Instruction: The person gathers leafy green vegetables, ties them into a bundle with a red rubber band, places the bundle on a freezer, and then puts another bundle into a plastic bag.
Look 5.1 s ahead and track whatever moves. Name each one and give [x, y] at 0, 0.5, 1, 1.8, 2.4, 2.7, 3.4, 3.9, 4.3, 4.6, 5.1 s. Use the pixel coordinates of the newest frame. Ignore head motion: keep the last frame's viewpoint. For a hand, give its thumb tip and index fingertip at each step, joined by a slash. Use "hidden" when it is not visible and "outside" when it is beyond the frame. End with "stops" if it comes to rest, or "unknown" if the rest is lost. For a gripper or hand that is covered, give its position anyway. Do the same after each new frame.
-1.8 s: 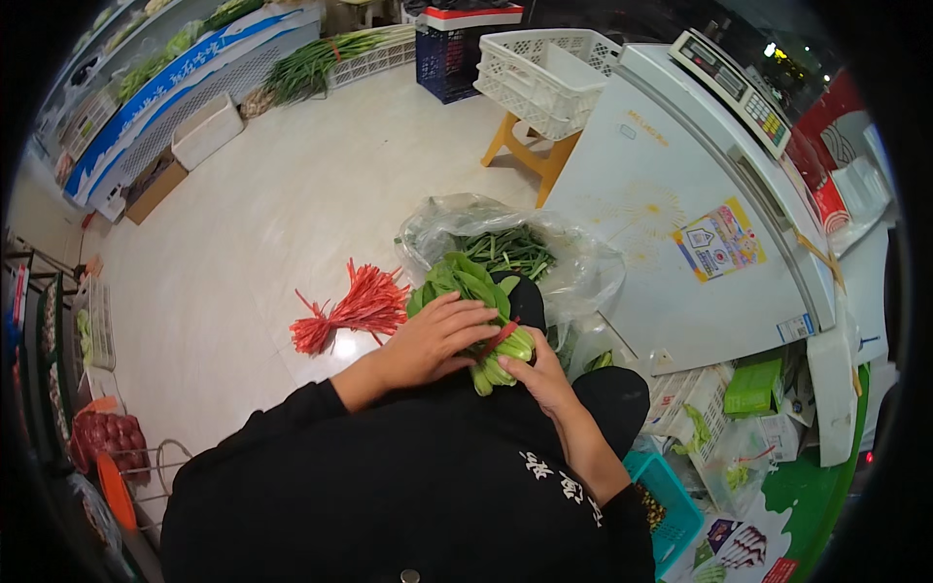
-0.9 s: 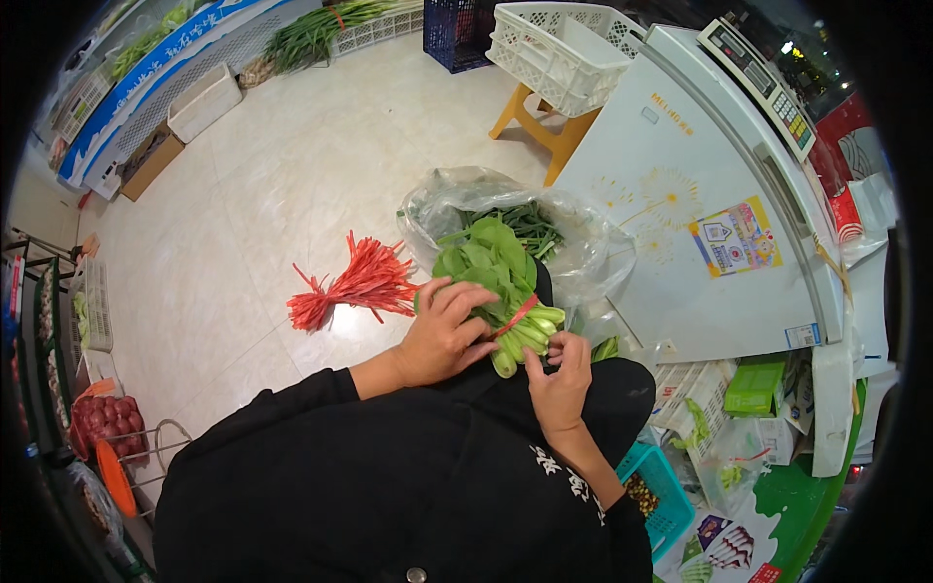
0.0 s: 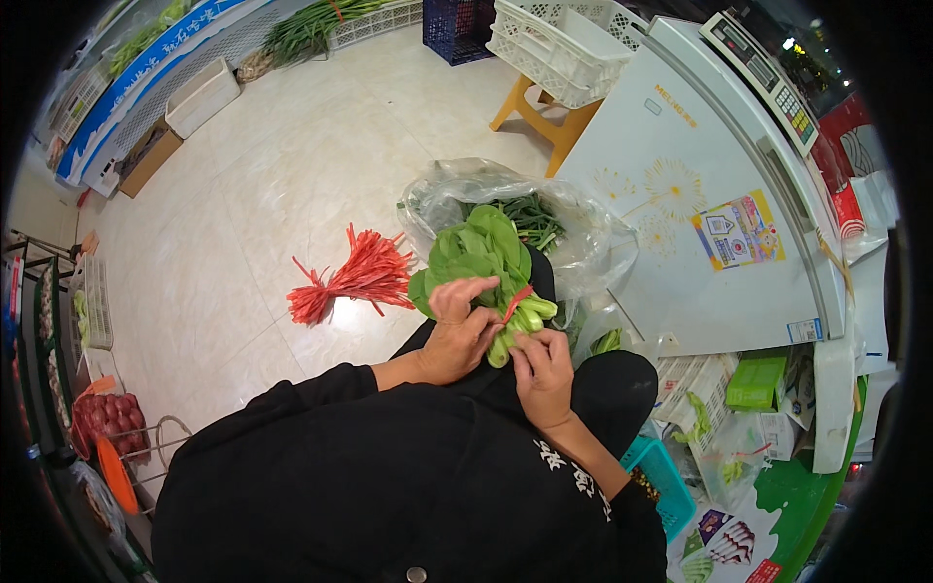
left hand: [496, 329]/[494, 319] [491, 324]/[490, 310] [502, 366]/[532, 338] [504, 362]/[528, 337] [501, 361]/[524, 340] [501, 358]/[528, 336] [497, 361]/[529, 338] [488, 364]/[518, 340] [480, 380]/[497, 332] [480, 371]/[494, 307] [473, 331]/[469, 322]
right hand: [516, 351]/[520, 332] [517, 348]/[526, 324] [521, 344]/[546, 323] [536, 336]/[548, 324] [535, 320]/[529, 331] [523, 334]/[526, 336] [531, 322]/[539, 310] [530, 338]/[528, 318] [533, 342]/[549, 297] [497, 365]/[532, 298] [502, 326]/[537, 289]

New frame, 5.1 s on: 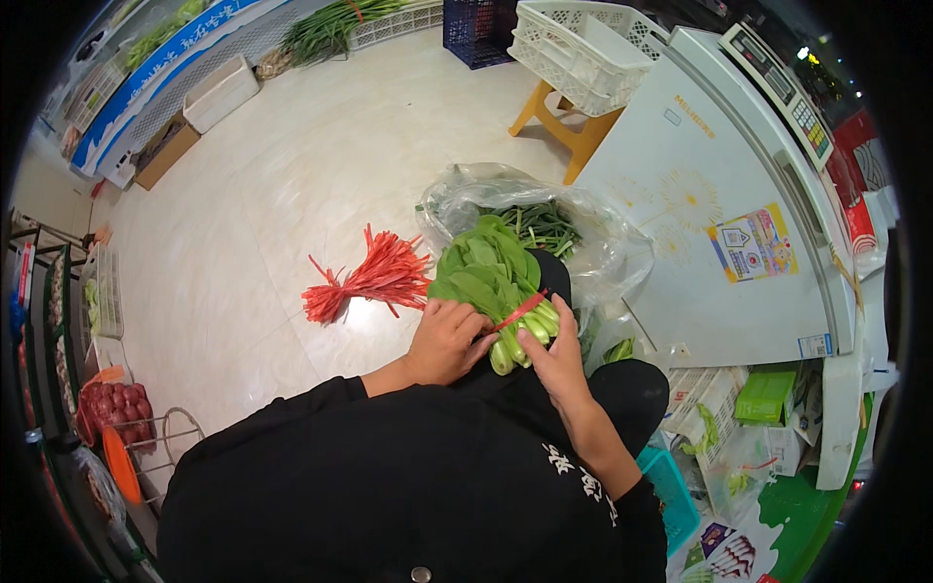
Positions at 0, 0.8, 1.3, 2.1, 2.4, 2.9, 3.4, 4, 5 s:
left hand: [489, 337]/[486, 328] [491, 339]/[504, 316] [479, 339]/[485, 315] [493, 314]/[494, 308] [495, 310]/[495, 306] [499, 308]/[506, 293] [499, 304]/[499, 293] [498, 289]/[498, 281] [495, 329]/[511, 273]
right hand: [518, 333]/[554, 297] [502, 342]/[547, 298] [504, 338]/[551, 291] [532, 330]/[537, 320] [526, 330]/[536, 321] [524, 338]/[522, 324] [520, 329]/[524, 314] [523, 333]/[529, 313] [537, 323]/[548, 299]

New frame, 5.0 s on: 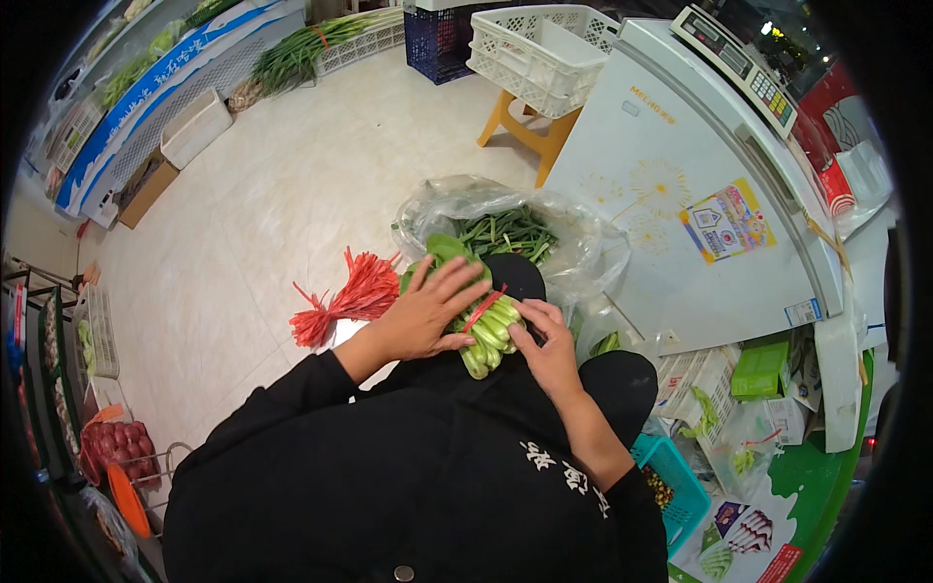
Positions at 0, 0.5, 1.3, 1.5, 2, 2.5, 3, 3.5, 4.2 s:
bok choy bundle with red tie: [468, 302] [455, 305] [487, 271] [471, 296] [472, 299] [474, 300] stops
left hand: [474, 335]/[483, 279] [444, 336]/[465, 345] [490, 316]/[502, 297] [476, 352]/[463, 343] [474, 322]/[478, 305] [468, 329]/[463, 322] [462, 341]/[463, 325] [474, 355]/[489, 314] [464, 356]/[490, 345]
right hand: [515, 325]/[524, 301] [483, 346]/[502, 318] [516, 334]/[519, 301] [515, 342]/[503, 325] [509, 342]/[513, 321] [489, 355]/[500, 341] [477, 368]/[493, 353] [486, 366]/[502, 353] [500, 347]/[508, 343]

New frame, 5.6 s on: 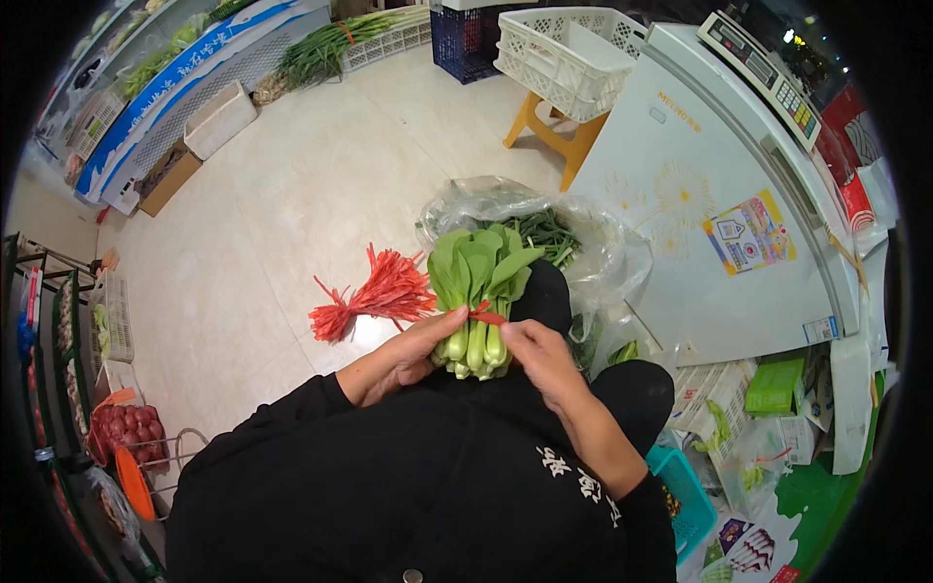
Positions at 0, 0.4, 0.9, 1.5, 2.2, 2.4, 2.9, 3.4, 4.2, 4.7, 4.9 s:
bok choy bundle with red tie: [478, 299] [502, 240] [498, 245] [538, 288] [529, 290] [531, 288] [610, 280] [608, 314] [857, 311] hidden hidden
left hand: [461, 299]/[488, 315] [464, 281]/[516, 270] [474, 304]/[520, 278] [508, 337]/[545, 320] [493, 332]/[533, 326] [490, 328]/[531, 324] [558, 289]/[572, 276] [582, 358]/[591, 324] [581, 308]/[590, 313] [569, 319]/[571, 321] [568, 319]/[569, 322]
right hand: [505, 326]/[498, 331] [515, 334]/[549, 275] [543, 310]/[565, 262] [567, 345]/[574, 319] [590, 337]/[595, 321] [573, 342]/[578, 329] [626, 311]/[590, 288] [616, 359]/[596, 324] [855, 327]/[841, 293] unknown

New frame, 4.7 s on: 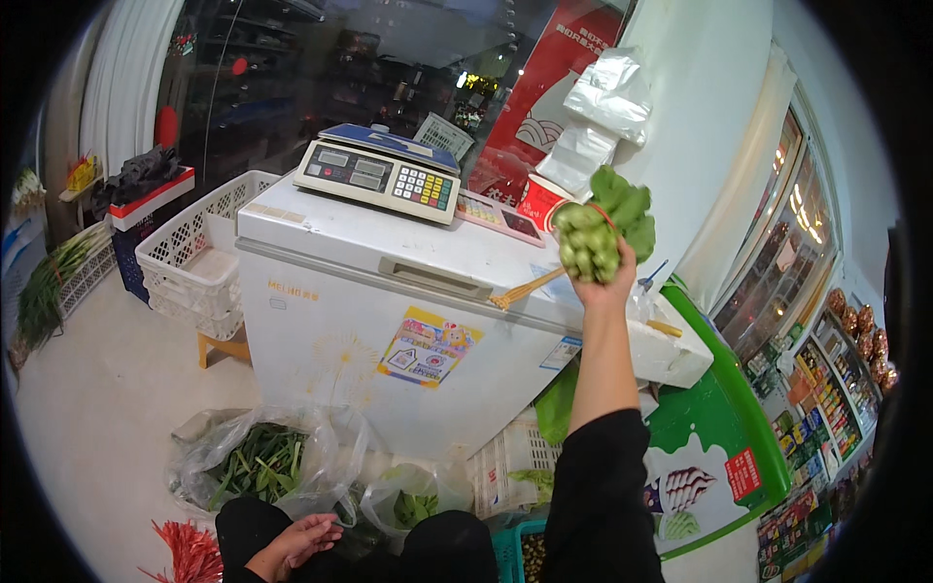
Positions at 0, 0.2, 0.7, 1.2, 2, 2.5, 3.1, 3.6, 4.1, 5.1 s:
bok choy bundle with red tie: [602, 229] [632, 284] [515, 486] [576, 489] [568, 238] [503, 235] stops
small clear plastic bag of greens: [414, 500] [414, 500] [414, 500] [414, 500] [414, 500] [414, 500] [414, 500] [409, 499] [429, 489] [365, 505]
left hand: [325, 522]/[331, 518] [324, 522]/[331, 519] [295, 518]/[304, 514] [257, 560]/[245, 535] [264, 564]/[252, 542] [270, 553]/[260, 530] [261, 563]/[258, 540] [381, 526]/[382, 506] [396, 480]/[400, 465] [295, 541]/[292, 500]
right hand: [622, 235]/[595, 218] [642, 304]/[607, 259] [535, 494]/[510, 471] [584, 499]/[570, 481] [578, 228]/[559, 218] [507, 216]/[504, 230] [476, 456]/[475, 437] [427, 517]/[427, 511] [492, 489]/[495, 488] [492, 472]/[482, 469]

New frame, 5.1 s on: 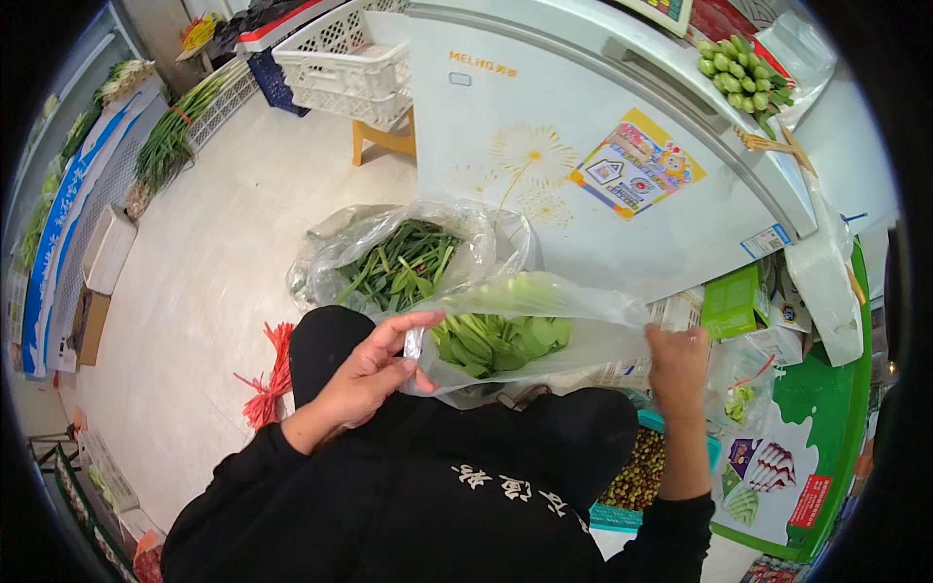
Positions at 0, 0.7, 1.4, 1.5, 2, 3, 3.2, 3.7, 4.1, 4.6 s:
small clear plastic bag of greens: [518, 335] [497, 322] [477, 290] [478, 291] [475, 296] [480, 319] [478, 330] [465, 361] [468, 370] hidden
loose bunch of bok choy: hidden hidden hidden hidden [498, 366] [511, 336] [510, 349] [555, 402] [583, 394] [450, 399]
left hand: [417, 363]/[433, 310] [441, 370]/[463, 310] [426, 337]/[425, 277] [429, 336]/[431, 280] [434, 339]/[440, 285] [451, 358]/[476, 314] [447, 351]/[473, 315] [433, 339]/[449, 300] [395, 363]/[384, 305] [393, 359]/[458, 333]
right hand: [659, 346]/[652, 337] [504, 339]/[513, 337] [518, 351]/[530, 346] [516, 353]/[529, 348] [517, 351]/[528, 346] [501, 315]/[494, 325] [511, 331]/[496, 338] [576, 417]/[546, 363] [593, 415]/[595, 344] [491, 401]/[488, 330]

